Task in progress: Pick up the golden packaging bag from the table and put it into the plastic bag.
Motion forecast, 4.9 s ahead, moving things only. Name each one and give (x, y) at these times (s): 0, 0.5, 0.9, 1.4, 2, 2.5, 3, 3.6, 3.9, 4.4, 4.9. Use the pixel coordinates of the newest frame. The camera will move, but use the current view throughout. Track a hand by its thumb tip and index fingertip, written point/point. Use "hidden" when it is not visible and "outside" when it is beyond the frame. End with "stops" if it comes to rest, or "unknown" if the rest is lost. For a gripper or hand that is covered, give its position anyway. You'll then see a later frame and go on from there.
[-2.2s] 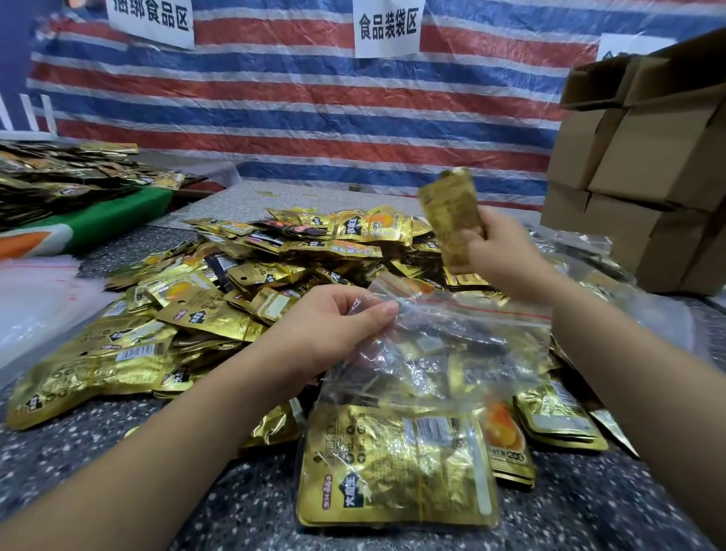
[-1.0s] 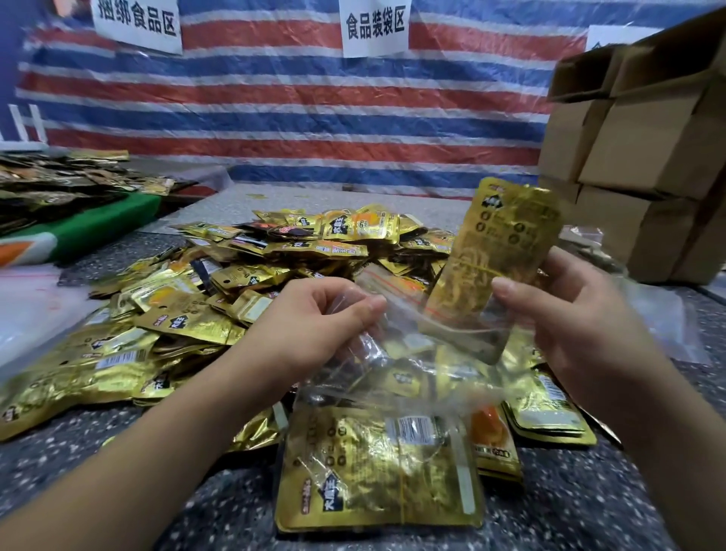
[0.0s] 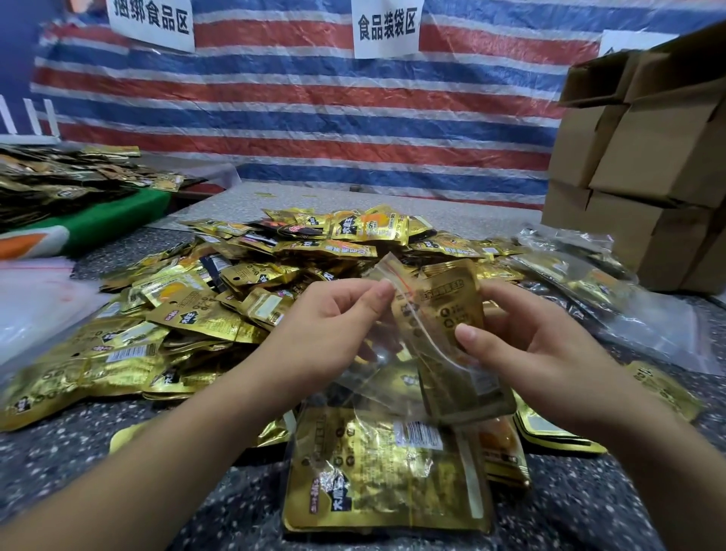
golden snack packet bundle: (449, 343) (422, 359) (400, 375) (386, 364) (388, 383) (396, 387) (400, 390) stops
left hand: (388, 282)/(417, 312) (392, 284)/(410, 320) (370, 268)/(393, 300) (327, 242)/(367, 259) (338, 250)/(375, 271) (328, 250)/(368, 271) (339, 257)/(349, 270) (331, 248)/(343, 265) (328, 252)/(345, 267) (330, 255)/(349, 269) (330, 252)/(344, 267)
right hand: (458, 324)/(436, 305) (430, 339)/(418, 309) (442, 304)/(419, 290) (440, 329)/(434, 324) (445, 334)/(433, 320) (480, 288)/(475, 281) (442, 236)/(445, 214) (343, 251)/(361, 276) (342, 257)/(352, 273) (343, 262)/(353, 279) (334, 257)/(350, 272)

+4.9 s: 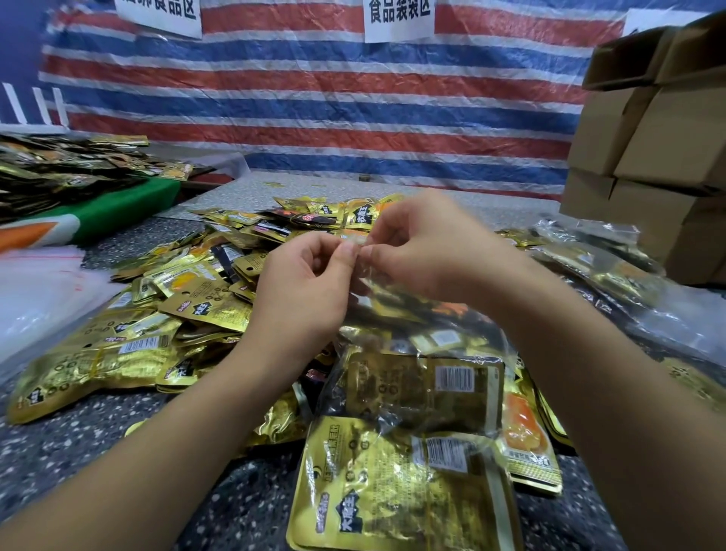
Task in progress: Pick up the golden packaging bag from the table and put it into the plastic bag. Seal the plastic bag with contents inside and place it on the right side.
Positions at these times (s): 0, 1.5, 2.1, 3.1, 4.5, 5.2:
clear zip bag with red seal: (414, 395) (415, 398) (410, 400) (421, 397) (409, 372) (590, 247)
golden snack packet bundle: (424, 392) (424, 393) (423, 393) (423, 393) (402, 379) hidden
left hand: (349, 240)/(365, 256) (357, 242)/(377, 262) (352, 240)/(368, 266) (349, 238)/(370, 262) (295, 216)/(333, 242) (290, 211)/(329, 221)
right hand: (354, 246)/(371, 261) (361, 251)/(381, 269) (427, 270)/(442, 288) (503, 293)/(512, 309) (434, 400)/(411, 384) (588, 253)/(567, 250)

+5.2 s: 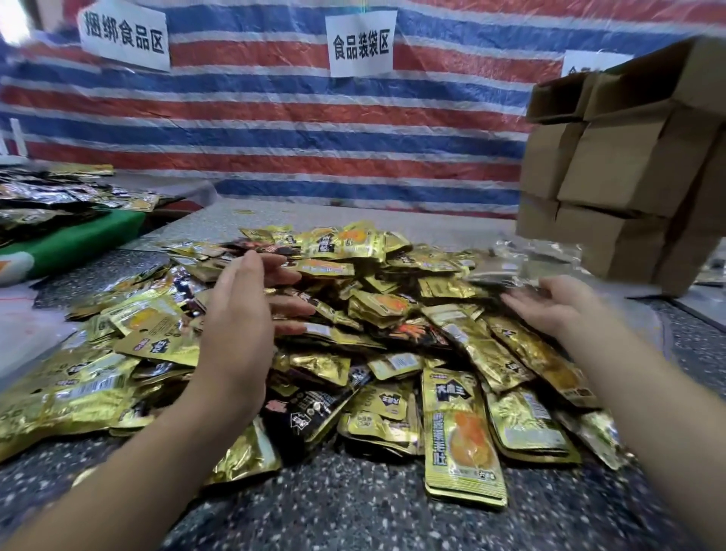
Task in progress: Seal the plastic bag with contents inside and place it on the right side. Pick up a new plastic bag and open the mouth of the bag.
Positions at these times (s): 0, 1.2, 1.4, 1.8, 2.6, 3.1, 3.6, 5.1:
clear zip bag with white seal: hidden hidden hidden hidden hidden outside (166, 328) (546, 236)
left hand: (244, 250)/(284, 257) (306, 270)/(314, 294) (292, 250)/(286, 332) (185, 217)/(185, 219) (12, 344)/(16, 346) (8, 327)/outside (297, 269)/(291, 293) (373, 330)/(372, 287)
right hand: (533, 273)/(515, 271) (444, 306)/(438, 324) (452, 292)/(459, 338) (436, 326)/(430, 353) (425, 315)/(440, 375) (423, 318)/(439, 376) (418, 314)/(423, 370) (517, 271)/(496, 284)

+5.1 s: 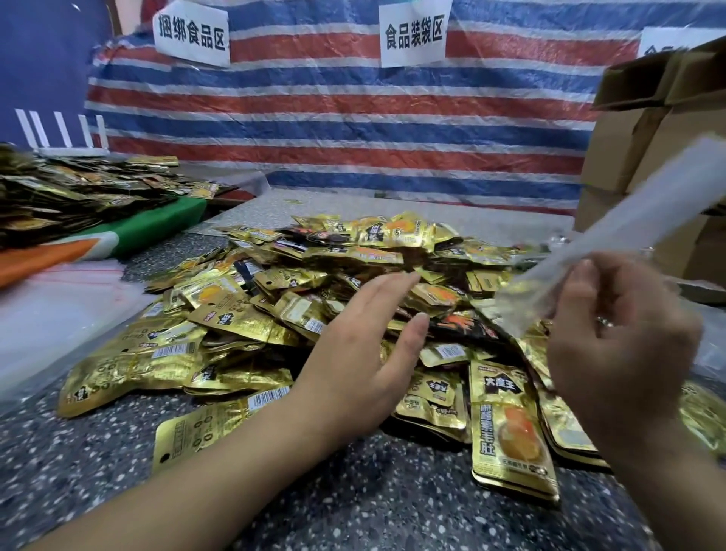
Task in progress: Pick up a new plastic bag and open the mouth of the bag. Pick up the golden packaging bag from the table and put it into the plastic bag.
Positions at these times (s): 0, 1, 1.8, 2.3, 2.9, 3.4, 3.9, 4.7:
clear zip bag with white seal: (618, 227) (479, 305) (476, 326) (484, 303) (454, 414) (440, 436) stops
left hand: (426, 316)/(424, 275) (437, 350)/(442, 378) (423, 350)/(458, 306) (454, 379)/(432, 384) (376, 266)/(370, 314) (388, 315)/(359, 358) (387, 339)/(367, 365) (388, 348)/(381, 361)
right hand: (583, 263)/(557, 277) (428, 364)/(424, 378) (497, 324)/(512, 349) (493, 305)/(503, 312) (510, 315)/(480, 332) (505, 282)/(497, 325) (477, 303)/(413, 270) (415, 283)/(407, 260)

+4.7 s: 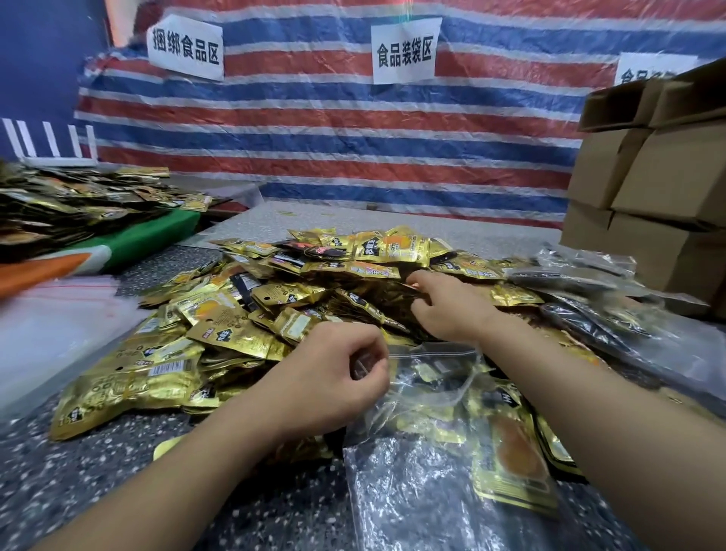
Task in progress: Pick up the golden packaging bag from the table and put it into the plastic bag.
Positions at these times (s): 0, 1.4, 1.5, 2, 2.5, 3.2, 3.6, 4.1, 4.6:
clear zip bag with white seal: (445, 454) (418, 462) (414, 457) (400, 466) (388, 465) (380, 435) (401, 414) (415, 424) (422, 439)
golden snack packet bundle: (399, 302) (456, 370) (464, 357) (456, 377) (438, 386) (400, 453) (402, 449) (432, 476) (436, 492)
left hand: (390, 364)/(384, 378) (406, 326)/(405, 319) (404, 332)/(404, 317) (400, 339)/(416, 360) (408, 336)/(417, 367) (371, 296)/(394, 326) (344, 276)/(379, 290) (362, 293)/(388, 317) (390, 324)/(397, 346)
right hand: (412, 298)/(404, 274) (461, 384)/(450, 369) (475, 369)/(455, 351) (456, 383)/(438, 352) (431, 396)/(427, 382) (451, 361)/(452, 369) (439, 377)/(435, 390) (481, 320)/(449, 365) (467, 294)/(464, 299)

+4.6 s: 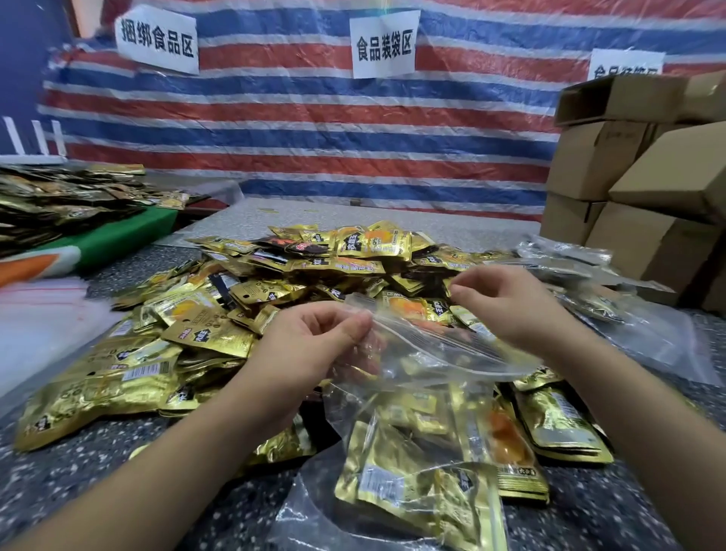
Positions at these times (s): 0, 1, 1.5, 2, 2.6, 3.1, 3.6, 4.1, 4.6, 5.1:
clear zip bag with white seal: (403, 432) (387, 412) (391, 414) (401, 404) (394, 398) (393, 399) (382, 430) (383, 442) (391, 444) (403, 421)
golden snack packet bundle: (417, 483) (375, 469) (380, 468) (389, 467) (382, 455) (385, 460) (401, 483) (403, 493) (404, 510) (404, 508)
dark golden snack packet bundle: hidden (326, 297) (337, 286) (468, 230) (461, 289) (442, 320) (428, 351) (418, 381) (421, 394) (433, 385)
left hand: (369, 319)/(378, 340) (363, 323)/(374, 340) (362, 325)/(374, 341) (363, 324)/(373, 343) (366, 324)/(378, 337) (363, 317)/(379, 335) (362, 315)/(389, 332) (373, 316)/(402, 319) (377, 323)/(385, 323) (386, 269)/(397, 268)
right hand: (448, 287)/(445, 291) (351, 302)/(343, 298) (347, 294)/(358, 301) (485, 239)/(460, 227) (463, 311)/(463, 270) (455, 333)/(436, 294) (440, 350)/(420, 337) (426, 361)/(413, 354) (430, 324)/(429, 357) (479, 321)/(471, 327)

